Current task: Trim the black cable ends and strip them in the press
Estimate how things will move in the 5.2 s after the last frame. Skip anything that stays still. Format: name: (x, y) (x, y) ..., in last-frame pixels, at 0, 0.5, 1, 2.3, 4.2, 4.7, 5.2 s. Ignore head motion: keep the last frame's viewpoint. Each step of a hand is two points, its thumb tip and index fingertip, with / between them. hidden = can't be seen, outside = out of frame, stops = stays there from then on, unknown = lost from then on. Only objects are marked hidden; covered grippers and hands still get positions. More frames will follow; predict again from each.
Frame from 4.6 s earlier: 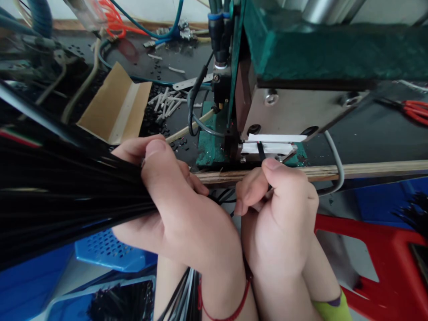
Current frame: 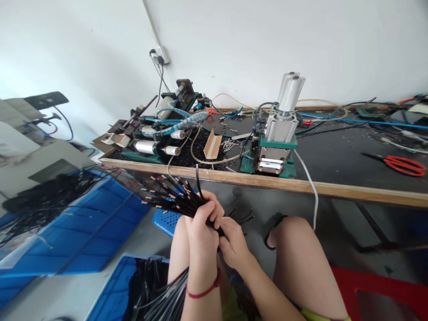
bundle of black cables: (191, 204) (198, 200) (213, 199) (220, 198) (210, 201) stops
red-handled scissors: (399, 163) (399, 163) (399, 163) (399, 163) hidden (281, 250) (286, 256)
left hand: (215, 201)/(211, 209) (221, 197)/(215, 201) (229, 195)/(226, 194) (241, 194)/(237, 204) (237, 201)/(236, 203) (232, 207)/(231, 213) (234, 211)/(231, 217)
right hand: (220, 239)/(214, 239) (222, 239)/(222, 245) (226, 233)/(220, 232) (245, 167)/(238, 178) unknown

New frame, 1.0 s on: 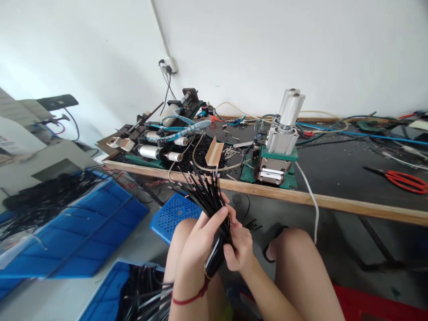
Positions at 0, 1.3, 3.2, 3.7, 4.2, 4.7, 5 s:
red-handled scissors: (399, 179) (399, 179) hidden (270, 259) (271, 263) (272, 265) (266, 261)
left hand: (230, 205)/(228, 203) (243, 203)/(238, 213) (238, 211)/(236, 213) (233, 217)/(231, 223) (234, 221)/(232, 227) stops
right hand: (226, 243)/(219, 242) (247, 177)/(240, 187) unknown

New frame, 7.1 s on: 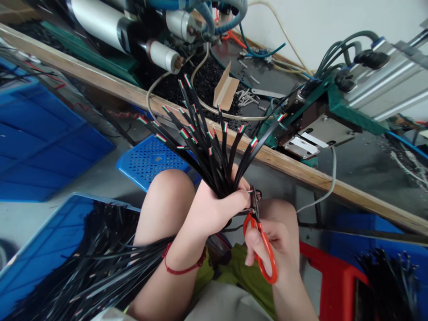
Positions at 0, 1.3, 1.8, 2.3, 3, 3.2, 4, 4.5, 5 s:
bundle of black cables: (219, 177) (216, 172) (218, 169) (227, 170) (219, 179) (216, 176) (235, 125) (243, 122) (240, 123)
red-handled scissors: (258, 234) (355, 172) (361, 170) stops
left hand: (250, 197)/(245, 197) (263, 179)/(243, 180) (256, 171)/(243, 177) (263, 172)/(252, 179) (263, 183)/(259, 180) (252, 176)/(247, 176) (255, 124)/(257, 131) (255, 125)/(266, 130) (254, 125)/(263, 131)
right hand: (247, 227)/(247, 261) (366, 173)/(361, 175) (241, 187)/(234, 190) (257, 180)/(244, 201) (252, 191)/(248, 211) (249, 188)/(241, 206) (299, 148)/(289, 166) (301, 141)/(295, 161) (300, 140)/(295, 161)

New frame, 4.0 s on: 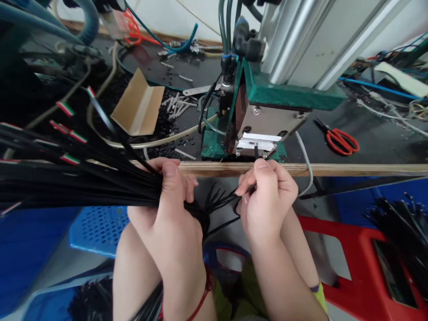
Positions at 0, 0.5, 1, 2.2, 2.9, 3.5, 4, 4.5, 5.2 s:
bundle of black cables: (127, 185) (145, 171) (142, 172) hidden (145, 220) (31, 312) (118, 281) (120, 283) (140, 244)
left hand: (174, 158)/(177, 171) (181, 154)/(192, 161) (181, 154)/(191, 163) unknown
right hand: (253, 159)/(251, 188) (252, 149)/(254, 180) (250, 148)/(254, 180) (226, 192)/(222, 214) (207, 226)/(210, 252) (225, 215)/(231, 229) (190, 255)/(176, 235) (181, 256)/(172, 279) (222, 238)/(214, 230)

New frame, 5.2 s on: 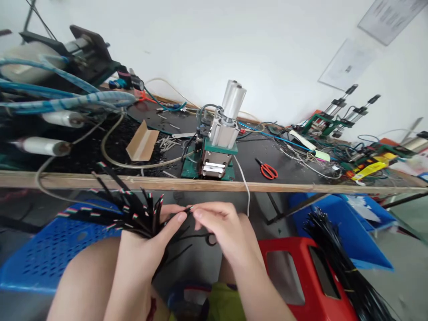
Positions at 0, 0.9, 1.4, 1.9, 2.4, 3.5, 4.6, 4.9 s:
bundle of black cables: (142, 223) (134, 235) (143, 232) (144, 235) (142, 236) (146, 232) stops
red-handled scissors: (266, 169) (271, 166) (223, 246) (217, 258) (214, 259) (213, 256) stops
left hand: (183, 213)/(176, 210) (178, 218)/(180, 212) (187, 221)/(187, 224) (187, 227)/(186, 230) (185, 228)/(182, 231) (184, 225)/(180, 233) stops
right hand: (190, 209)/(187, 213) (270, 168)/(269, 170) (206, 243)/(220, 280) (199, 256)/(218, 293) (198, 258)/(213, 297) (197, 255)/(211, 291) (189, 257)/(207, 288) (189, 257)/(208, 289)

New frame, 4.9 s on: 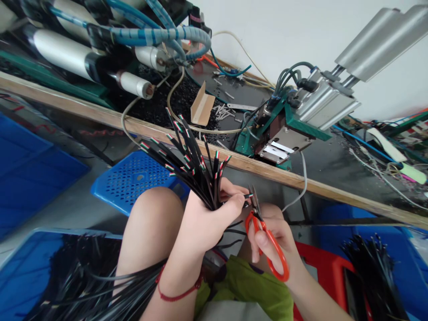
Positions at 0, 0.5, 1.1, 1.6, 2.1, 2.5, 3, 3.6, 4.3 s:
bundle of black cables: (208, 191) (209, 191) (207, 184) (203, 176) (214, 160) (220, 145) (224, 139) (225, 137) (222, 140)
red-handled scissors: (263, 235) (263, 232) (333, 169) stops
left hand: (242, 196)/(240, 203) (244, 196)/(240, 205) (248, 183)/(245, 185) (239, 170)/(232, 169) (238, 151)/(239, 154) (241, 139)/(244, 154) (245, 132)/(246, 148) (244, 132)/(245, 148) (244, 134)/(243, 151)
right hand: (251, 230)/(255, 263) (249, 233)/(257, 260) (343, 171)/(343, 175) (224, 183)/(217, 186) (241, 163)/(237, 171) (267, 157)/(263, 176) (269, 153)/(265, 168) (271, 151)/(264, 167) (269, 151)/(260, 171)

